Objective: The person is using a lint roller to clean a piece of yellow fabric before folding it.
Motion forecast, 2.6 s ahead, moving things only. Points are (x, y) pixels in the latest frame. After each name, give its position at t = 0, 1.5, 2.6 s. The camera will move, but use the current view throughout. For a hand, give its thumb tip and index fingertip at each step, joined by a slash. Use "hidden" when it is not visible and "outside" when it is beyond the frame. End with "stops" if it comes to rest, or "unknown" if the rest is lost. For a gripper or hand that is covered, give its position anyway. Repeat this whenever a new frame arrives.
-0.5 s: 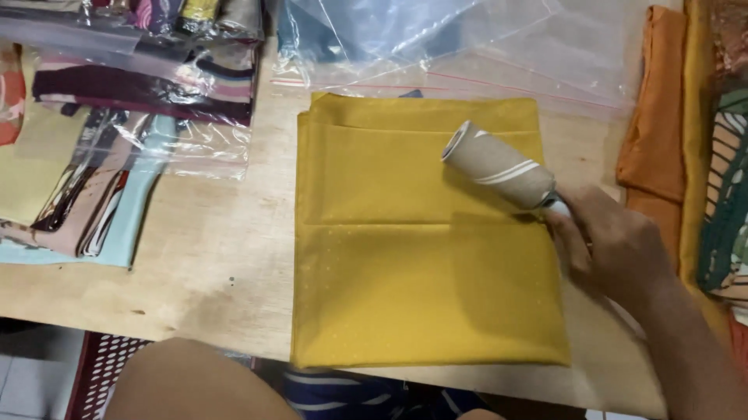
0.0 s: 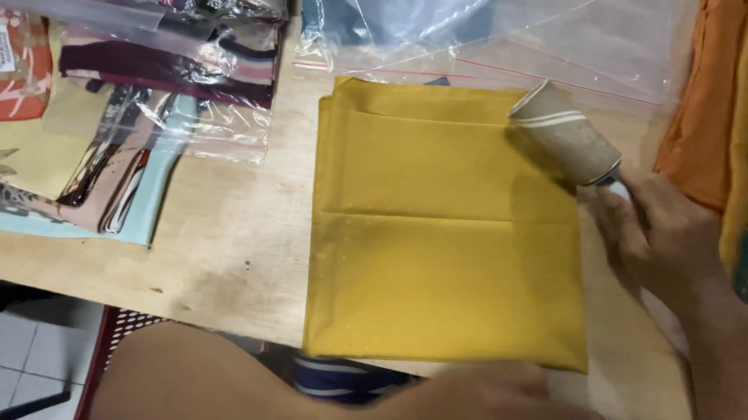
lint roller with beige roll: (584, 154) (542, 276) (555, 290)
left hand: outside (455, 165)/(471, 140) (460, 163)/(472, 140)
right hand: (617, 201)/(620, 165) (590, 255)/(607, 275) (599, 264)/(612, 298)

